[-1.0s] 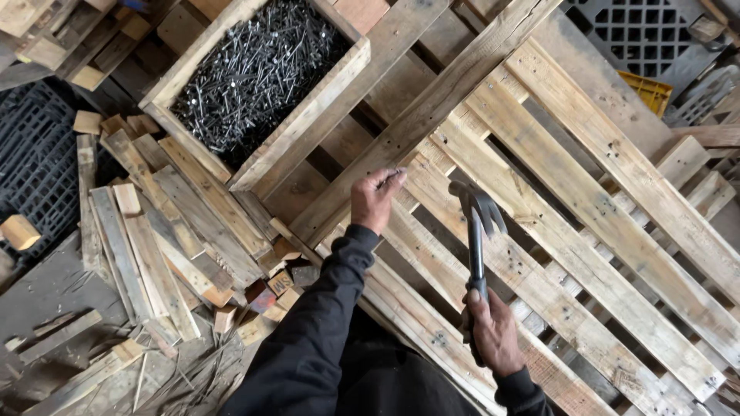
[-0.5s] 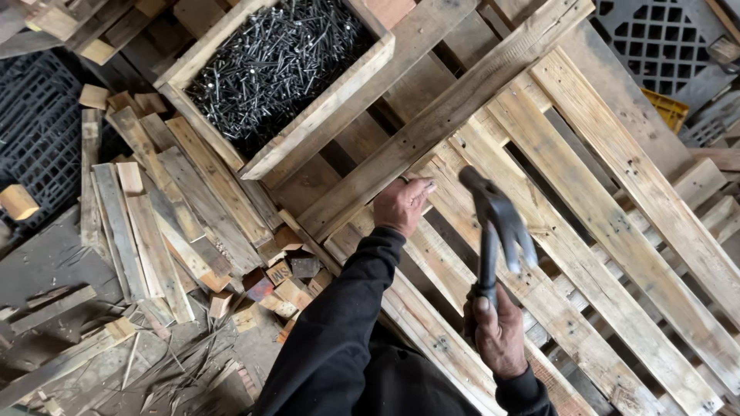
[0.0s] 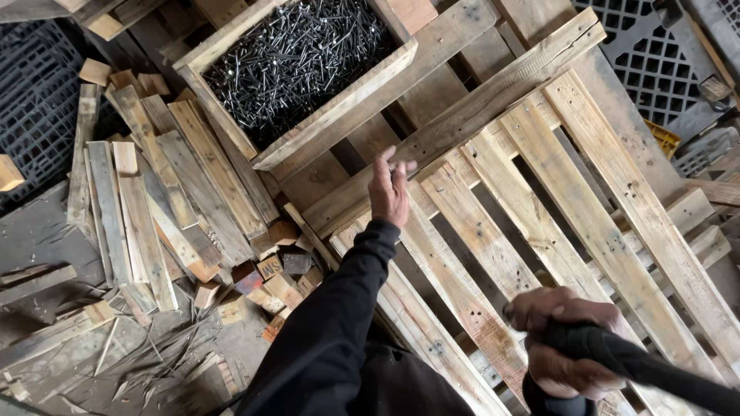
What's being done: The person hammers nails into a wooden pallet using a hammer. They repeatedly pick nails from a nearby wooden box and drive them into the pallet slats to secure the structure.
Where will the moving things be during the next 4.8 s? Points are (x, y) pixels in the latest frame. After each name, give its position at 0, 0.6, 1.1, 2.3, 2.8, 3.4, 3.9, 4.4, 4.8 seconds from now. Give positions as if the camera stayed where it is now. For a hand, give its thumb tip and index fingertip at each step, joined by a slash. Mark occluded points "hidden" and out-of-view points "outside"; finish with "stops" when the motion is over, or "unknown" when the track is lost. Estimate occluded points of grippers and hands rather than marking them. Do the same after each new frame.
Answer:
claw hammer with black grip: (647, 367) (520, 289) (542, 303) (449, 284) (455, 287) (467, 266) (483, 275) (441, 255) (465, 286)
small bunch of steel nails: hidden hidden hidden hidden (392, 204) (382, 202) (384, 197) (382, 196) (371, 194)
left hand: (403, 151)/(399, 136) (380, 136)/(384, 130) (390, 135)/(383, 116) (351, 181)/(360, 182) (407, 193)/(406, 187) (407, 201)/(410, 191) (407, 200)/(411, 192) (411, 197)/(415, 189) (350, 257)/(326, 230)
right hand: (560, 342)/(536, 326) (491, 261)/(479, 266) (519, 272)/(506, 271) (444, 328)/(443, 337) (446, 332)/(441, 342) (446, 315)/(443, 317) (449, 315)/(444, 315) (437, 302)/(438, 310) (455, 324)/(448, 338)

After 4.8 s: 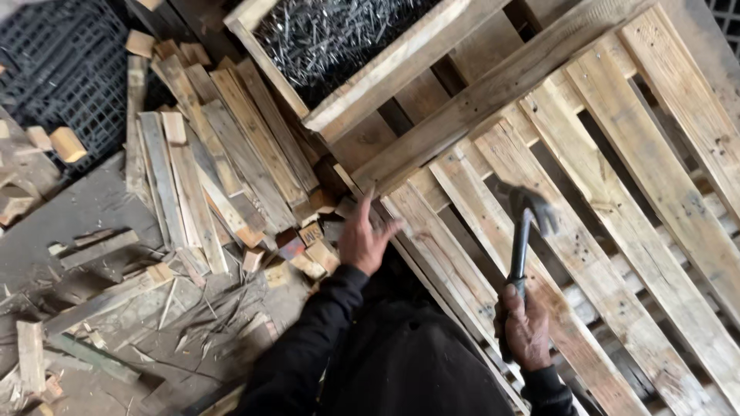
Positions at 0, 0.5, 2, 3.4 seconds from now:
claw hammer with black grip: (520, 248) (513, 240) outside (525, 233)
small bunch of steel nails: (424, 152) (410, 149) hidden (418, 168)
left hand: (400, 218)/(374, 191) (439, 155)/(436, 149) (416, 153)/(419, 136) (451, 161)/(453, 155)
right hand: (509, 285)/(500, 300) (504, 283)/(494, 294) (715, 242)/(659, 228) (522, 287)/(509, 286)

